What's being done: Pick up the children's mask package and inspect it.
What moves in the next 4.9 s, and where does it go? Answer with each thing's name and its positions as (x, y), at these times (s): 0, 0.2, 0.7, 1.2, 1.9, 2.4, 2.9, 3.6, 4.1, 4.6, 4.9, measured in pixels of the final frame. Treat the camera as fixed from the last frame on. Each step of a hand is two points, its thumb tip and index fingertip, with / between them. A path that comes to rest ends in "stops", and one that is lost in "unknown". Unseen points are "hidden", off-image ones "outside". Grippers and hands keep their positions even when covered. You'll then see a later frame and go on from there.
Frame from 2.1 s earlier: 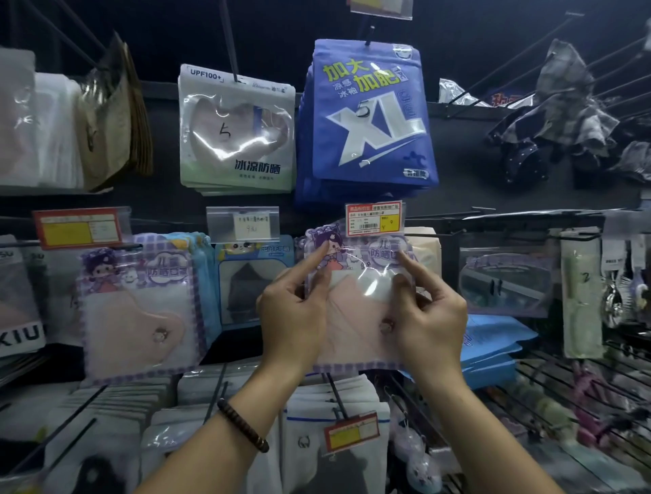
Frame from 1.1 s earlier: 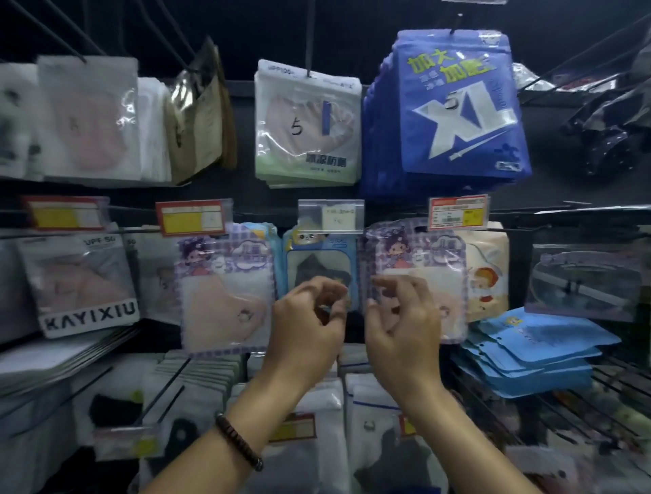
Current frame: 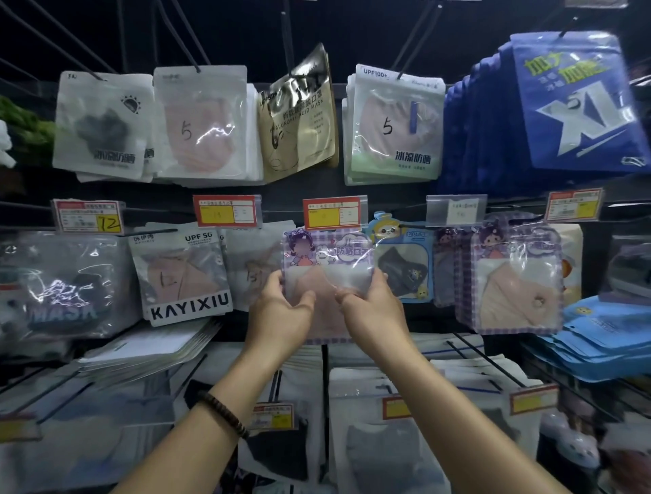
purple checked package with pink mask: (327, 284) (324, 286) (327, 285) (328, 294) (392, 324) (485, 315) (537, 299) (542, 283) (518, 277) (526, 277) (526, 277)
left hand: (315, 289)/(298, 274) (304, 280)/(289, 271) (308, 278)/(289, 268) (308, 277)/(282, 269) (341, 276)/(352, 268) (436, 262)/(447, 265) (499, 248)/(501, 259) (506, 233)/(509, 247) (495, 235)/(481, 256) (380, 280)/(378, 282) (315, 288)/(284, 264)
right hand: (339, 290)/(371, 266) (330, 299)/(373, 270) (325, 298)/(363, 276) (356, 294)/(369, 259) (431, 316)/(449, 279) (542, 295)/(562, 260) (580, 281)/(600, 248) (583, 257)/(589, 229) (538, 269)/(554, 239) (417, 296)/(413, 276) (368, 286)/(372, 270)

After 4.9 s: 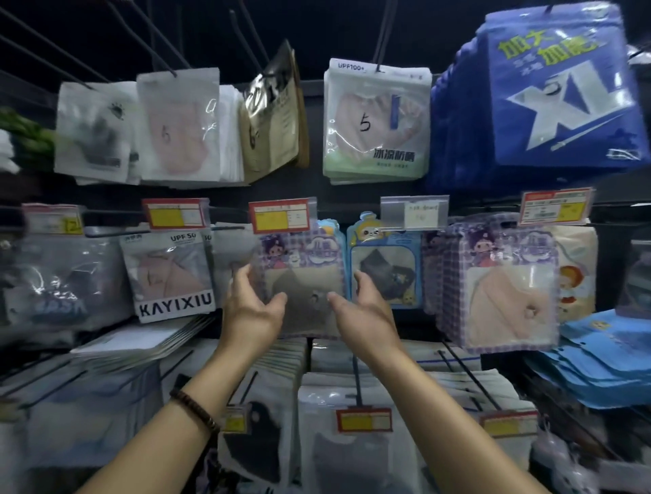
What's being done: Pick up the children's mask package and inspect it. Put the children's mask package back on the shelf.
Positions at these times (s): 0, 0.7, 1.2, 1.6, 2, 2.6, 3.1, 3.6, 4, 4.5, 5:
purple checked package with grey mask: (301, 284) (300, 286) (291, 301) (303, 330) (403, 346) (516, 319) (516, 295) (508, 290) (513, 289) stops
blue packages with cream mask: (613, 341) (613, 341) (613, 341) (613, 341) (613, 341) (613, 341) (613, 341) (613, 341) (613, 341) (605, 343) (582, 351)
left hand: (282, 292)/(254, 266) (271, 291)/(258, 272) (253, 288)/(243, 273) (244, 291)/(242, 271) (351, 301)/(346, 280) (474, 278)/(461, 264) (482, 247)/(465, 231) (473, 261)/(468, 259) (641, 344)/outside (624, 337)/(628, 340) (620, 322)/(625, 346)
right hand: (330, 292)/(340, 274) (288, 292)/(345, 271) (310, 301)/(330, 266) (327, 336)/(351, 286) (433, 359)/(472, 306) (571, 332)/(606, 283) (576, 296)/(605, 250) (549, 308)/(563, 266) (641, 350)/(636, 334) outside outside

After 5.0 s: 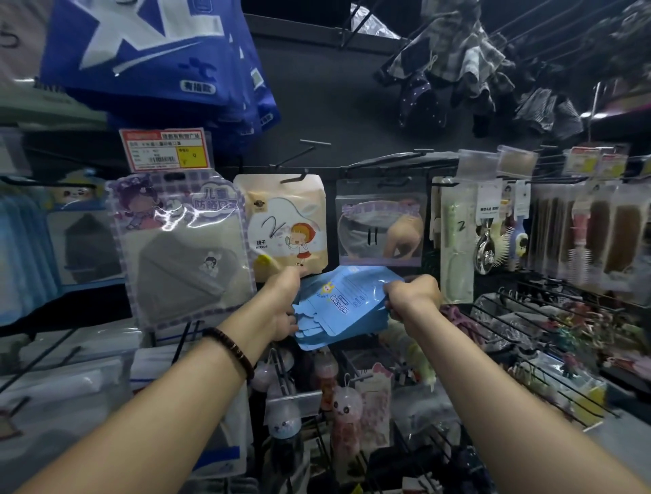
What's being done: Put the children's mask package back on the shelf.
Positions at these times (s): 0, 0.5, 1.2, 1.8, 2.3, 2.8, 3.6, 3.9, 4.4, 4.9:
blue packages with cream mask: (345, 299) (343, 303) (349, 307) (381, 324) (379, 338) (284, 359) (42, 408) (49, 387) (70, 300) (70, 254)
left hand: (312, 271)/(317, 291) (312, 286)/(315, 299) (311, 298)/(312, 304) (314, 303)/(298, 300) (307, 328)/(312, 316) (175, 339)/(194, 330) outside outside outside outside
right hand: (382, 289)/(392, 295) (372, 298)/(385, 301) (390, 302)/(393, 303) (417, 344)/(424, 343) (418, 368)/(430, 371) (207, 425)/(201, 393) outside outside/(16, 282) (10, 287)/(38, 233) (33, 239)/(56, 190)

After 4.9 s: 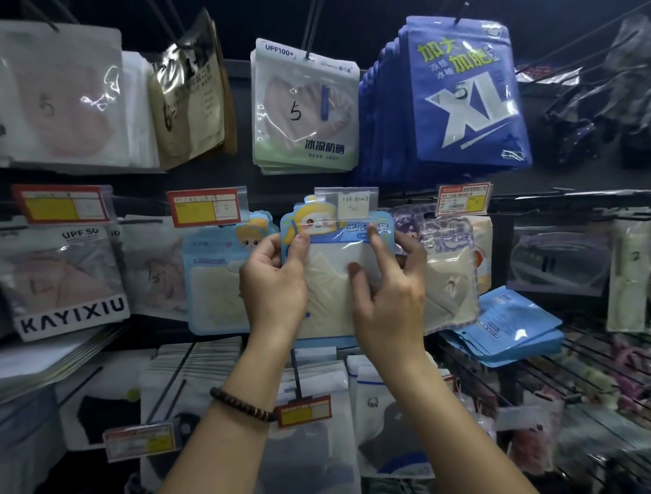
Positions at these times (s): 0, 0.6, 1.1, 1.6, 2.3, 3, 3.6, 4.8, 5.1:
blue packages with cream mask: (337, 275) (331, 276) (327, 269) (326, 262) stops
blue packages with navy mask: (506, 321) (506, 321) (506, 321) (506, 321) (510, 318) (492, 318) (505, 326) (561, 387) (495, 376)
left hand: (304, 228)/(307, 242) (303, 232)/(292, 240) (311, 259)/(301, 233) (321, 275)/(303, 248) (524, 350)/(523, 331) (538, 344)/(538, 315) (531, 325)/(535, 311) (519, 400)/(510, 382) (483, 394)/(473, 375)
right hand: (358, 266)/(375, 229) (336, 265)/(368, 229) (324, 274)/(358, 236) (377, 321)/(372, 314) (577, 341)/(574, 323) (565, 341)/(558, 335) (567, 319)/(558, 326) (634, 453)/(630, 393) (510, 486)/(500, 402)

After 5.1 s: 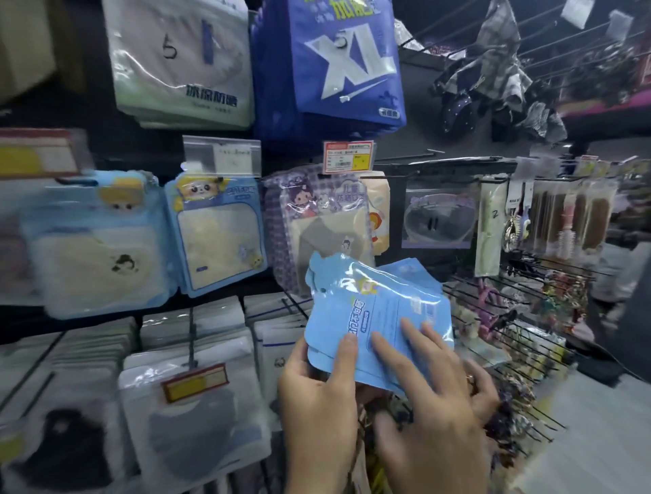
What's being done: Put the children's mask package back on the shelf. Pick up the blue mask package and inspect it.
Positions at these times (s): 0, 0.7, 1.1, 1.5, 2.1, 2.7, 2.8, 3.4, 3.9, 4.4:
blue packages with navy mask: (376, 321) (248, 337) (212, 335) (225, 308) (225, 239) (225, 241) (221, 239) (224, 230) stops
left hand: (359, 337)/(352, 321) (181, 307)/(196, 300) (145, 301)/(154, 290) (160, 267)/(165, 273) (161, 197)/(166, 211) (166, 196)/(169, 216) (165, 194)/(167, 214) (177, 225)/(149, 222) (383, 290)/(390, 289) (386, 296)/(385, 278)
right hand: (380, 410)/(374, 341) (280, 349)/(272, 330) (258, 299)/(281, 256) (267, 270)/(288, 238) (273, 207)/(277, 184) (250, 216)/(263, 188) (235, 230)/(259, 192) (252, 266)/(248, 260) (402, 299)/(396, 293) (407, 305)/(401, 281)

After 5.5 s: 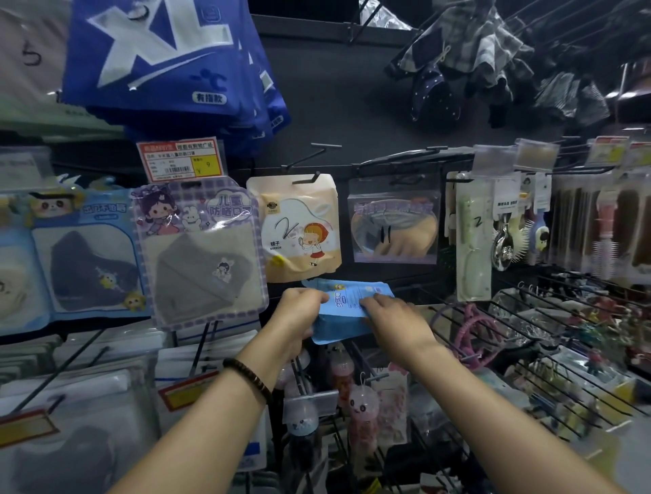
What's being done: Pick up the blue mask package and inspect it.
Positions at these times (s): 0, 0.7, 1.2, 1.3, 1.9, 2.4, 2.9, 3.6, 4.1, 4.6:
blue packages with dark grey mask: (350, 307) (353, 305) (347, 304) (316, 323) (78, 379) outside outside (19, 264) (19, 267) (42, 265)
left hand: (323, 294)/(323, 296) (320, 318)/(305, 295) (302, 303)/(303, 286) (272, 306)/(273, 292) (51, 341)/(18, 295) outside outside outside outside (6, 231)/(2, 191)
right hand: (375, 324)/(367, 303) (406, 315)/(387, 295) (400, 325)/(385, 326) (378, 337)/(360, 329) (171, 327)/(172, 301) (77, 314)/(94, 280) (55, 280)/(72, 232) (75, 246)/(80, 208) (63, 240)/(85, 198) (63, 269)/(101, 217)

